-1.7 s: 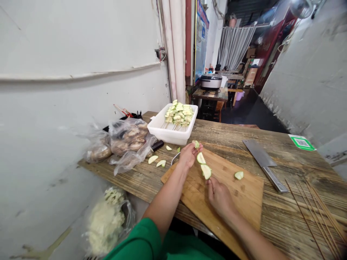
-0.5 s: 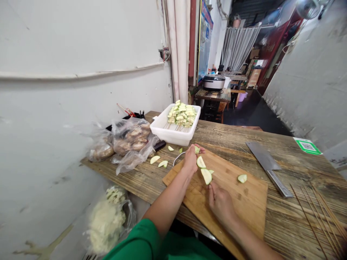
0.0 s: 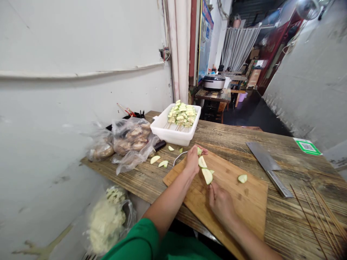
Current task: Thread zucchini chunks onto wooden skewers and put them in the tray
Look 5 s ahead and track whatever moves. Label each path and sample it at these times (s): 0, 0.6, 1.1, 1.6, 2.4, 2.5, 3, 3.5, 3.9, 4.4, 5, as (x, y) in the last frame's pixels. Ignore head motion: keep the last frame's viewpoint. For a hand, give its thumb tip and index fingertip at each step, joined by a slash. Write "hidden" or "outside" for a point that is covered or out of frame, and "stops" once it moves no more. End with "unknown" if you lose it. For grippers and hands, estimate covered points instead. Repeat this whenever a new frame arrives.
wooden skewer with zucchini slices: (204, 168) (205, 165) (214, 156) (216, 156) (209, 160) (210, 161) (215, 160) (206, 166) (209, 167) (209, 165) (209, 163)
left hand: (197, 147)/(201, 148) (198, 144)/(208, 146) (215, 153)/(218, 153) (219, 154)/(222, 160) (204, 144)/(211, 145) (205, 145)/(212, 148) (207, 149)/(216, 149) (198, 141)/(202, 141) (203, 141)/(205, 142) (205, 146)/(208, 145) (171, 148)/(169, 149)
right hand: (211, 186)/(206, 185) (212, 184)/(208, 185) (218, 178)/(215, 179) (220, 180)/(213, 177) (217, 182)/(211, 184) (217, 183)/(211, 184) (220, 181)/(214, 185) (215, 186)/(211, 191) (215, 188)/(211, 191) (215, 185)/(211, 188) (215, 183)/(212, 187)

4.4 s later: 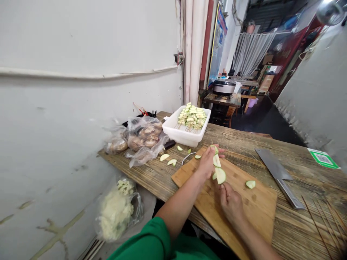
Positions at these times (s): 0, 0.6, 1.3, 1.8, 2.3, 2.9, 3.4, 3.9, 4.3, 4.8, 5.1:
long zucchini slice: (164, 157) (164, 157) (167, 157) (169, 157) (167, 158) (169, 155) (166, 156) (170, 153) (174, 153) stops
left hand: (215, 148)/(218, 147) (180, 148)/(178, 149) (174, 151)/(179, 144) (169, 161)/(172, 157) (166, 159)/(164, 158) (165, 157)/(167, 157) (164, 160)/(164, 159) (167, 154)/(169, 153) (175, 160)/(172, 162) (174, 165)/(174, 164) (177, 162)/(177, 158)

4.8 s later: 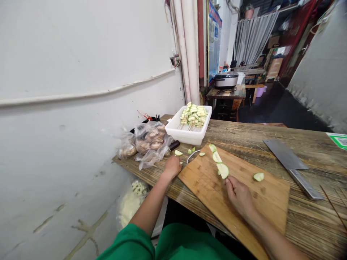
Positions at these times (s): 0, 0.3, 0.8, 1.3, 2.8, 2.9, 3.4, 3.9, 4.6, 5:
wooden skewer with zucchini slices: (219, 161) (217, 161) (211, 165) stops
small zucchini wedge: (181, 162) (181, 159) (194, 143) (194, 144) (195, 144) (195, 144) (195, 144) (195, 145) (197, 145) (198, 145)
left hand: (179, 164)/(180, 163) (181, 161)/(182, 157) (192, 143)/(192, 141) (191, 143)/(193, 143) (192, 143)/(193, 144) (192, 143)/(193, 144) (192, 143)/(194, 144) (192, 143)/(194, 144) (195, 144)/(195, 145) (197, 144)/(197, 144)
right hand: (227, 181)/(225, 185) (226, 181)/(224, 186) (223, 186)/(222, 193) stops

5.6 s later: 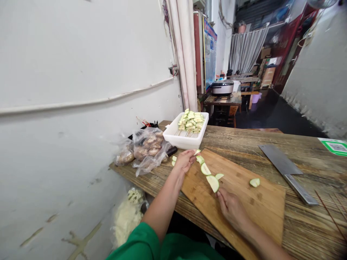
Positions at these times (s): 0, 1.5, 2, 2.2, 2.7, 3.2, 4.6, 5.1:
wooden skewer with zucchini slices: (207, 172) (197, 168) (224, 147) (224, 151) (228, 152) (228, 152) (192, 119) (196, 120)
long zucchini slice: (175, 158) (175, 158) (175, 158) (175, 158) (177, 159) hidden (158, 159) (170, 158)
small zucchini wedge: (197, 152) (187, 152) (216, 131) (216, 138) (221, 139) (222, 140) hidden hidden
thin zucchini slice: (173, 163) (173, 163) (173, 163) (173, 163) hidden hidden (162, 168) hidden
green zucchini scrap: hidden hidden (190, 155) (190, 155) (190, 155) hidden (167, 158) hidden
left hand: (195, 151)/(196, 150) (187, 150)/(189, 150) (160, 158)/(161, 155) (162, 165)/(164, 162) (177, 162)/(181, 156) (184, 158)/(194, 153) (163, 154)/(164, 155) (173, 161)/(171, 161)
right hand: (219, 193)/(217, 200) (216, 191)/(215, 199) (233, 179)/(231, 182) (234, 178)/(232, 180) (236, 177)/(234, 179) (237, 175)/(235, 179) (193, 122)/(189, 123) (191, 120)/(195, 126)

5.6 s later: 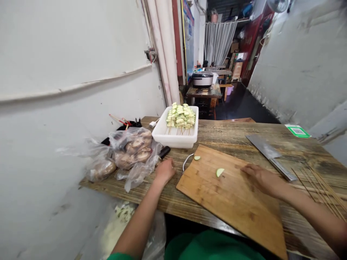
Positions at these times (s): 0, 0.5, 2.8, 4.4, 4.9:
left hand: (173, 167)/(173, 163) (201, 160)/(200, 157) unknown
right hand: (256, 179)/(243, 171) (225, 176)/(222, 177) outside unknown

